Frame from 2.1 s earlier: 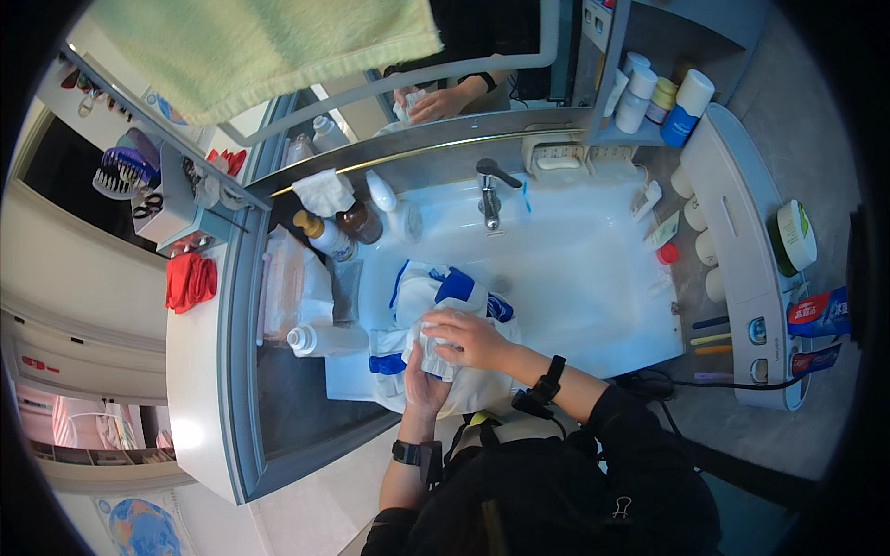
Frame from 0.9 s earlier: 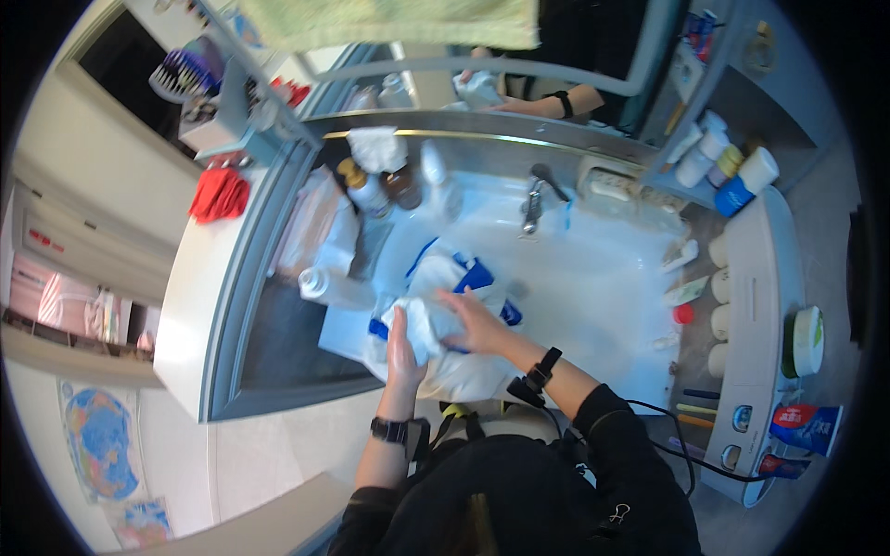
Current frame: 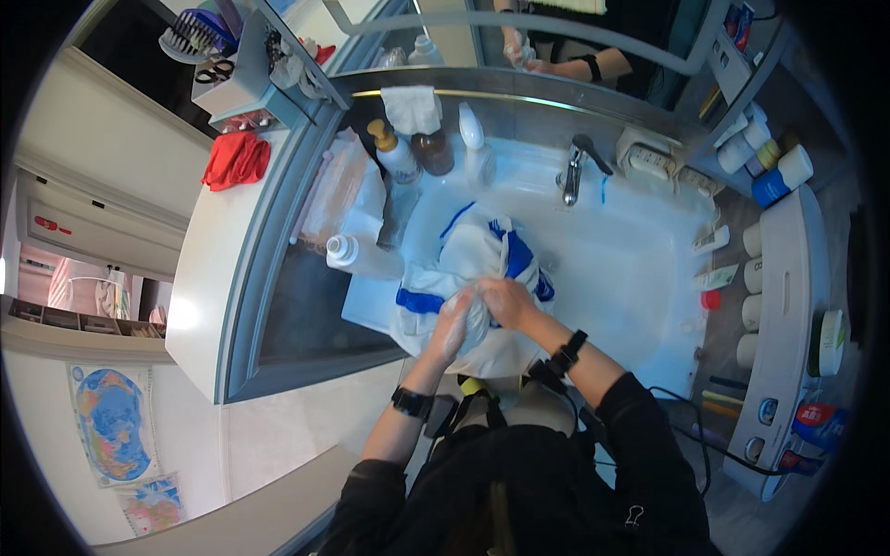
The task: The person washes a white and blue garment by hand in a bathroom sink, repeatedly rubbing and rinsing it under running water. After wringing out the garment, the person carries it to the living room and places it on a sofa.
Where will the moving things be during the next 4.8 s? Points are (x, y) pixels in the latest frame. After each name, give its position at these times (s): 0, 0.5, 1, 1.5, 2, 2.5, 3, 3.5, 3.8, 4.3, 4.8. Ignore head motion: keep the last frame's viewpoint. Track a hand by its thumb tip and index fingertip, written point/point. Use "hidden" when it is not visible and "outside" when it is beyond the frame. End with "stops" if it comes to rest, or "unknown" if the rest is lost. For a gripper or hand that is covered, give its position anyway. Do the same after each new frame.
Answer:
left hand: (464, 291)/(475, 293) (426, 275)/(439, 277) (425, 266)/(443, 280) (439, 278)/(439, 279) (474, 295)/(463, 288) (450, 254)/(472, 264) (432, 270)/(455, 271) (425, 321)/(424, 325) (450, 312)/(451, 332) stops
right hand: (482, 300)/(480, 296) (439, 305)/(452, 295) (442, 295)/(454, 294) (477, 298)/(471, 283) (497, 280)/(500, 265) (467, 257)/(471, 257) (444, 290)/(441, 283) (447, 339)/(443, 297) (462, 345)/(456, 305) stops

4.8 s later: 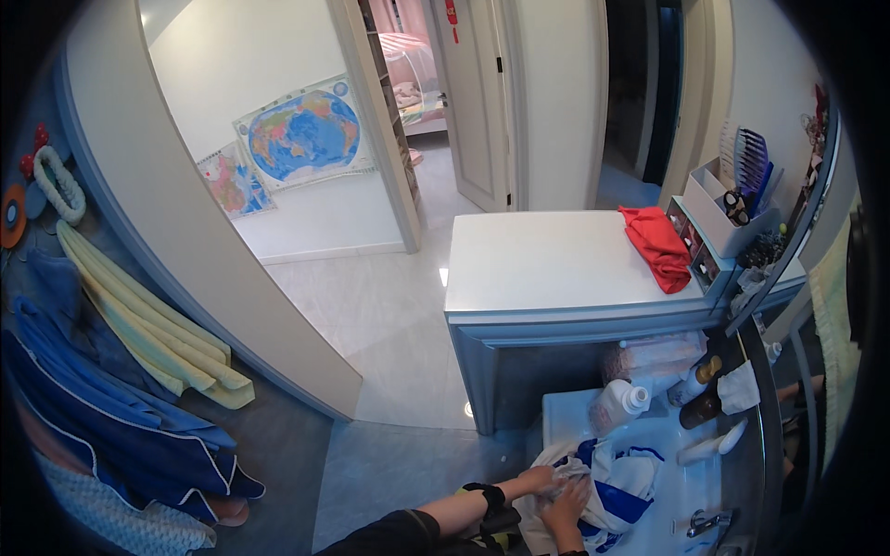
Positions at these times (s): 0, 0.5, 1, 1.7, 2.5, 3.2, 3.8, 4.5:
white and blue garment: (595, 493) (595, 492) (595, 491) (595, 491) (585, 500) (613, 502) (620, 508) (615, 499)
left hand: (569, 481)/(545, 484) (568, 481)/(546, 481) (569, 480)/(545, 484) (567, 479)/(546, 484) (549, 474)/(529, 474) (617, 501)/(623, 490) (631, 503)/(630, 503) (631, 533)/(636, 526)
right hand: (540, 499)/(573, 480) (542, 499)/(572, 480) (542, 499)/(575, 480) (549, 503)/(574, 480) (592, 529)/(619, 525) (610, 518)/(644, 510) (639, 521)/(641, 518) (630, 531)/(627, 535)

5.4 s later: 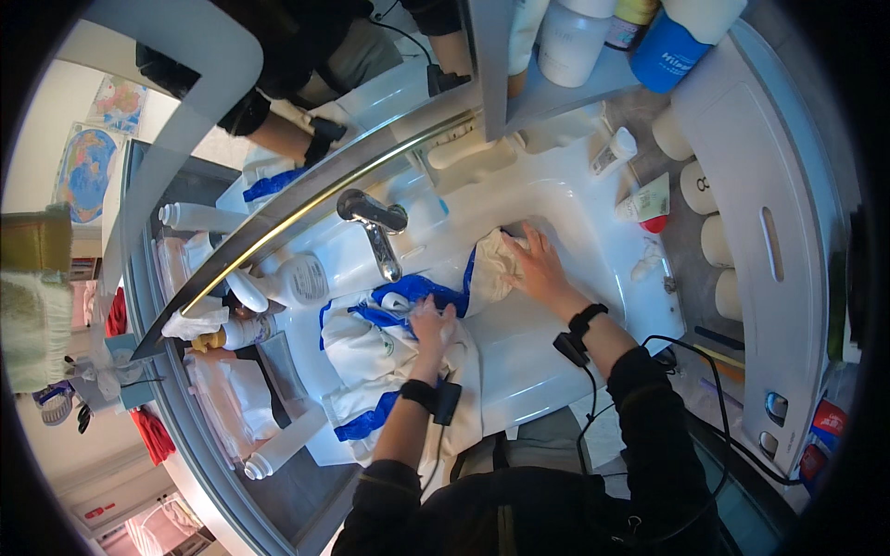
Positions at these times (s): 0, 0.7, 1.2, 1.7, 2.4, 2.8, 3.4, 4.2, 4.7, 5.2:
white and blue garment: (403, 347) (391, 360) (403, 358) (411, 357) (383, 351) (386, 359) (405, 356) (390, 359) (379, 368) (382, 368)
left hand: (457, 306)/(430, 292) (438, 305)/(450, 300) (376, 304)/(370, 298) (384, 210)/(405, 207) (396, 305)/(419, 305) (420, 261)/(435, 258) (416, 270)/(421, 266) (368, 304)/(372, 291) (390, 288)/(418, 278) (416, 347)/(421, 350)
right hand: (509, 278)/(507, 242) (427, 341)/(431, 326) (424, 285)/(426, 266) (411, 278)/(414, 268) (400, 267)/(410, 258) (433, 321)/(444, 312) (426, 260)/(425, 258) (418, 268)/(409, 284) (413, 329)/(418, 316) (447, 309)/(454, 304)

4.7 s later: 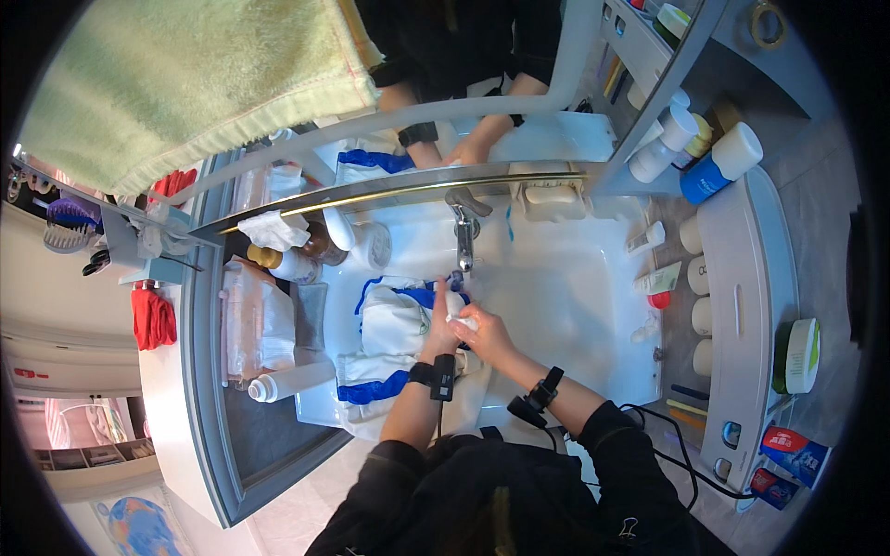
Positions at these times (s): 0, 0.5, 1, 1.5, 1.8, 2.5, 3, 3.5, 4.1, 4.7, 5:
white and blue garment: (406, 345) (407, 347) (413, 354) (417, 361) (404, 385) (404, 371) (408, 385) (395, 375) (422, 343) (460, 352) (446, 403)
left hand: (438, 284)/(464, 284) (447, 337)/(448, 342) (370, 373)/(363, 369) (375, 428)/(380, 430) (362, 431)/(360, 419) (432, 419)/(433, 384) (426, 423)/(417, 413) (406, 372)/(402, 372) (345, 384)/(348, 375) (382, 423)/(398, 416) (401, 408)/(407, 395)
right hand: (456, 318)/(461, 311) (481, 316)/(487, 315) (477, 225)/(469, 196) (441, 332)/(470, 298) (449, 355)/(442, 330) (450, 392)/(437, 382) (405, 332)/(409, 331) (430, 411)/(417, 367) (459, 365)/(459, 340) (514, 381)/(509, 365) (498, 423)/(489, 410)

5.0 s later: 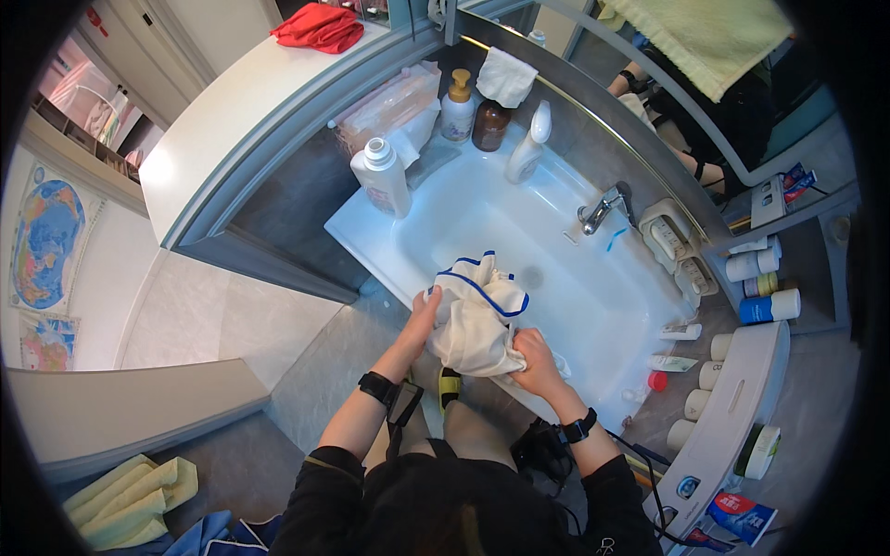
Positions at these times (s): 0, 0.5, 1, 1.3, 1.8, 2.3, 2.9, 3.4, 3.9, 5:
white and blue garment: (476, 317) (459, 278) (448, 266) stops
left hand: (439, 288)/(433, 289) (459, 321)/(461, 281) (456, 299)/(445, 277) (458, 299)/(445, 277) (456, 312)/(449, 270) (450, 310)/(455, 259) stops
right hand: (504, 366)/(509, 349) (452, 322)/(455, 296) (453, 301)/(455, 256) (461, 300)/(458, 264) (463, 296)/(459, 266) (468, 299)/(458, 274) (460, 298)/(459, 262) stops

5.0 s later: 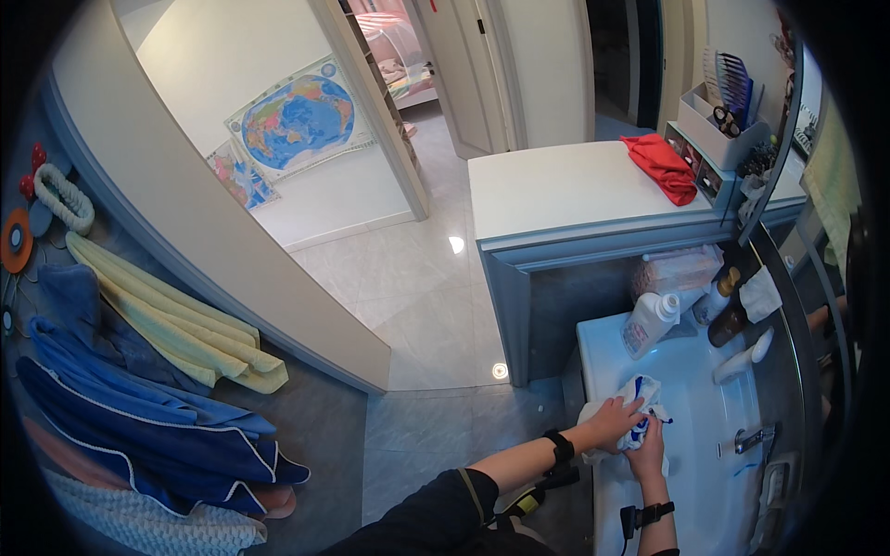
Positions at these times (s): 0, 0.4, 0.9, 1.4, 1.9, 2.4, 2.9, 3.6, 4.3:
left hand: (613, 450)/(641, 414) (613, 450)/(641, 414) (620, 445)/(639, 418) (620, 422)/(637, 404) (628, 425)/(639, 395) (625, 425)/(654, 386) (628, 427)/(648, 394) (624, 431)/(646, 397) (623, 434)/(645, 398)
right hand: (622, 444)/(645, 416) (622, 444)/(644, 416) (621, 442)/(642, 420) (625, 423)/(640, 406) (623, 424)/(646, 409) (625, 423)/(639, 407) (626, 425)/(637, 406) (621, 430)/(638, 406) (620, 431)/(638, 409)

